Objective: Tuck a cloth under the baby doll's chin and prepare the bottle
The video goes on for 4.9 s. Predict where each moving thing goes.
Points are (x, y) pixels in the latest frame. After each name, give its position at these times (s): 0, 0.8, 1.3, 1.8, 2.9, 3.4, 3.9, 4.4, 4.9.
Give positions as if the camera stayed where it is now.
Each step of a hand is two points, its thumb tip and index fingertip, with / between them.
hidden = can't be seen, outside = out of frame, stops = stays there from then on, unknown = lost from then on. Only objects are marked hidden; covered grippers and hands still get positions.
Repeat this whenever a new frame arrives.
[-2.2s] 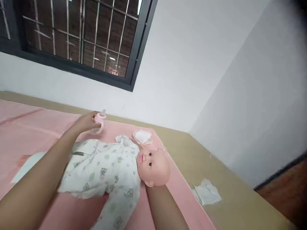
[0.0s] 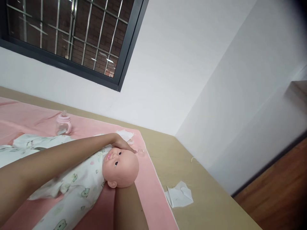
white cloth wipe: (125, 135) (125, 135) (125, 135) (125, 135) (113, 144) (109, 142) (107, 142) (112, 170) (110, 170)

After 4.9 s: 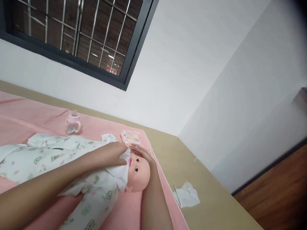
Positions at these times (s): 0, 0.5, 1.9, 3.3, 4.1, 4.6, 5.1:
white cloth wipe: (121, 171) (121, 167) (125, 168) (121, 171) (124, 156) (127, 164) (123, 151)
left hand: (124, 161)/(120, 159) (123, 155)/(121, 156) (125, 160)/(123, 159) (124, 161)/(120, 159) (126, 152)/(124, 154) (130, 159)/(124, 162) (130, 145)/(124, 150)
right hand: (137, 146)/(132, 144) (136, 146)/(133, 144) (136, 146)/(133, 144) (136, 146)/(133, 144) (135, 146)/(133, 145) (135, 146)/(133, 145) (145, 139)/(140, 136)

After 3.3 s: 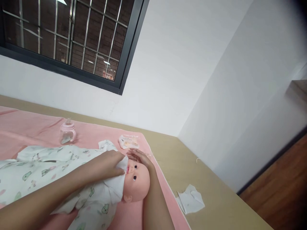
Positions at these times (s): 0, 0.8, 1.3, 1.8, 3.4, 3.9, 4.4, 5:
pink baby bottle with handles: (68, 132) (68, 132) (68, 132) (68, 132) (67, 129) (66, 130) (66, 132) (98, 132)
white cloth wipe: (118, 180) (131, 163) (138, 169) (129, 151) (123, 127) (124, 132) stops
clear bottle cap: (149, 155) (149, 155) (149, 155) (149, 155) (149, 155) (147, 155) (146, 154) (137, 130)
left hand: (121, 169)/(116, 167) (123, 158)/(120, 161) (126, 166)/(120, 170) (125, 151)/(120, 157) (69, 131)/(68, 120) (70, 132)/(69, 123) (70, 134)/(69, 125) (95, 137)/(103, 123)
right hand: (133, 151)/(131, 149) (133, 151)/(131, 150) (133, 151)/(131, 150) (142, 143)/(138, 140) (134, 132)/(133, 130) (143, 141)/(141, 139) (145, 155)/(146, 149) (135, 130)/(141, 123)

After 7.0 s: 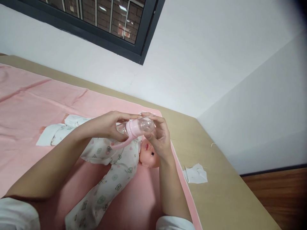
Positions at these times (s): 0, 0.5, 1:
pink baby bottle with handles: (130, 129) (128, 132) (130, 135)
clear bottle cap: (147, 125) (145, 130) (150, 131)
left hand: (125, 135)/(145, 118) (120, 138)/(140, 122) (122, 141)/(141, 127)
right hand: (145, 133)/(150, 119) (142, 140)/(148, 124) (146, 144)/(150, 126)

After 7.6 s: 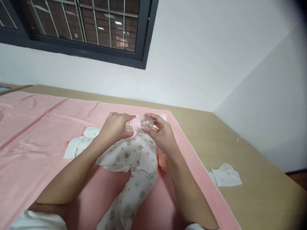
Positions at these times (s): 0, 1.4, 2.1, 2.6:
pink baby bottle with handles: (134, 125) (118, 111) (107, 115) (108, 116)
clear bottle cap: (147, 123) (185, 116) (177, 134) (176, 135)
left hand: (131, 129)/(135, 125) (120, 117)/(119, 109) (111, 120)/(105, 110) (109, 122)/(110, 112)
right hand: (141, 126)/(145, 116) (183, 116)/(187, 108) (180, 128)/(184, 128) (179, 128)/(183, 128)

